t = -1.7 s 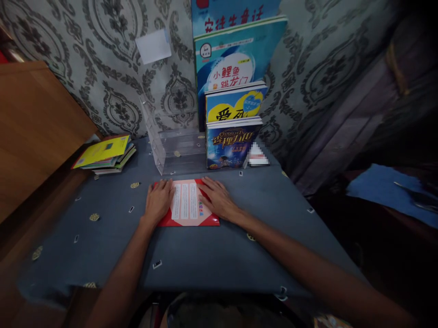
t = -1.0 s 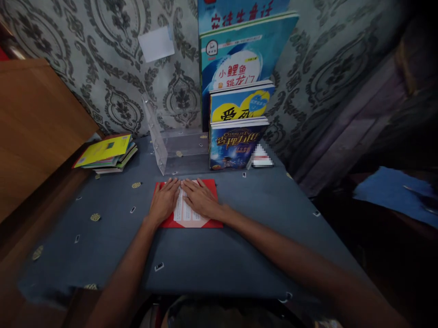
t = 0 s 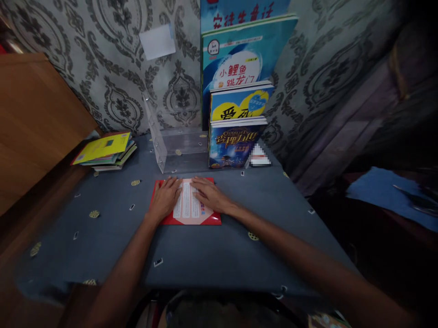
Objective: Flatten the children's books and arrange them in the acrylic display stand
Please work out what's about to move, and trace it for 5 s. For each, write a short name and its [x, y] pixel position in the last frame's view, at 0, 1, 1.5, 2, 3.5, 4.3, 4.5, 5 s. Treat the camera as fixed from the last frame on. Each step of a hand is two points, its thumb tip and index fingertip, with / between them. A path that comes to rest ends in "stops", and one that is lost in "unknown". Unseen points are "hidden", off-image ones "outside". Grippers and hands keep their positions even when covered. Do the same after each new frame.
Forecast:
left hand: [180, 188]/[182, 180] [180, 188]/[182, 180] [183, 191]/[187, 185] [188, 195]/[189, 186] [194, 200]/[195, 192] [199, 212]/[198, 194] [199, 224]/[201, 195] [200, 228]/[204, 199]
right hand: [194, 194]/[187, 185] [204, 187]/[197, 183] stops

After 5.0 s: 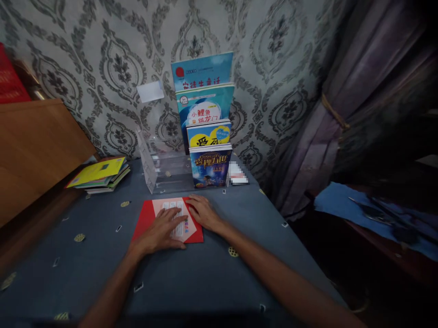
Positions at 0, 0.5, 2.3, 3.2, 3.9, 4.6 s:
red children's picture book: [168, 220] [169, 218] [173, 224] [176, 230] stops
left hand: [183, 247]/[188, 217] [185, 239]/[187, 229] [156, 203]/[154, 210] [162, 204]/[165, 201] [162, 207]/[167, 199] [175, 203]/[182, 199]
right hand: [190, 208]/[183, 203] [190, 209]/[185, 204] [183, 219]/[187, 225] [164, 212]/[161, 202] [186, 206]/[181, 199] [192, 200]/[184, 196]

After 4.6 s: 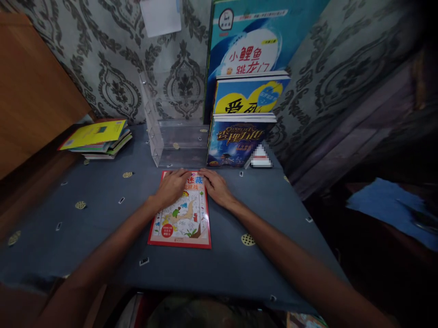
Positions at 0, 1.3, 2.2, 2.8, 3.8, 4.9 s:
red children's picture book: [182, 206] [182, 206] [175, 205] [175, 204] [176, 204] [169, 199]
left hand: [184, 180]/[192, 176] [186, 179]/[193, 174] [182, 178]/[190, 174] [196, 189]/[204, 185] [199, 220]/[204, 203] [190, 243]/[201, 208]
right hand: [203, 178]/[194, 173] [207, 178]/[198, 174] [204, 180]/[195, 172] [207, 180]/[195, 173] [205, 183]/[193, 177] [193, 182]/[185, 177]

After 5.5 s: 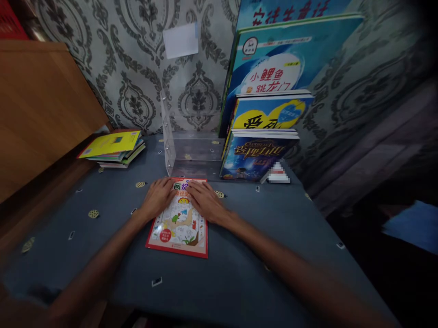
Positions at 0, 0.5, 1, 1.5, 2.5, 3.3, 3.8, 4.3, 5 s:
left hand: [175, 189]/[177, 182] [174, 189]/[176, 182] [195, 188]/[199, 184] [197, 189]/[202, 182] [202, 191]/[206, 184] [171, 185]/[174, 181] stops
right hand: [189, 196]/[183, 191] [207, 193]/[202, 184] [207, 193]/[202, 184] [210, 193]/[203, 183] [212, 192]/[203, 183] [211, 194]/[201, 186] [192, 192]/[185, 187] [182, 192]/[177, 185] [199, 192]/[193, 185]

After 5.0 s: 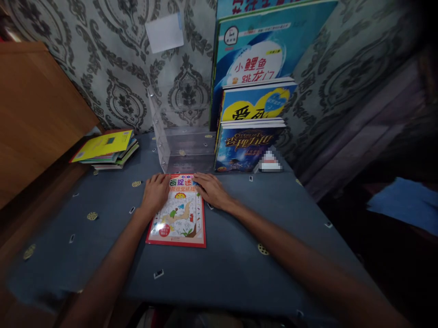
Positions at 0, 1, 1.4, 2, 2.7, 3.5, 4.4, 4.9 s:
left hand: [168, 183]/[172, 177] [186, 183]/[194, 177] [192, 183]/[195, 177] [197, 195]/[205, 189] [197, 195]/[205, 189] [197, 195]/[203, 190] [198, 199]/[205, 195] [197, 203]/[204, 198]
right hand: [195, 187]/[189, 180] [202, 179]/[193, 176] [206, 186]/[195, 182] [207, 187]/[194, 179] [205, 187]/[194, 182] [204, 187]/[195, 186] [205, 188]/[195, 187] [210, 200]/[195, 194]

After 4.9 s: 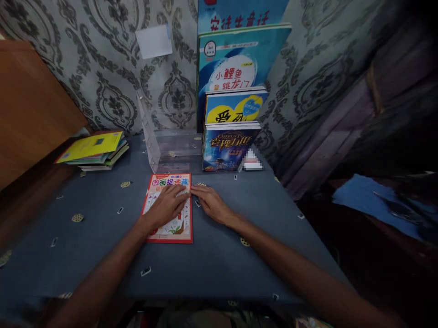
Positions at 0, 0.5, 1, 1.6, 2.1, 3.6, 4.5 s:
left hand: [185, 201]/[192, 196] [186, 203]/[192, 202] [186, 206]/[190, 207] [186, 220]/[193, 216] [186, 227]/[192, 222] [186, 241]/[191, 234] [179, 258]/[186, 240]
right hand: [198, 198]/[183, 192] [198, 201]/[185, 196] [197, 202]/[185, 201] [197, 205]/[185, 203] [197, 213]/[184, 212] [192, 237]/[185, 232] [189, 246]/[181, 244]

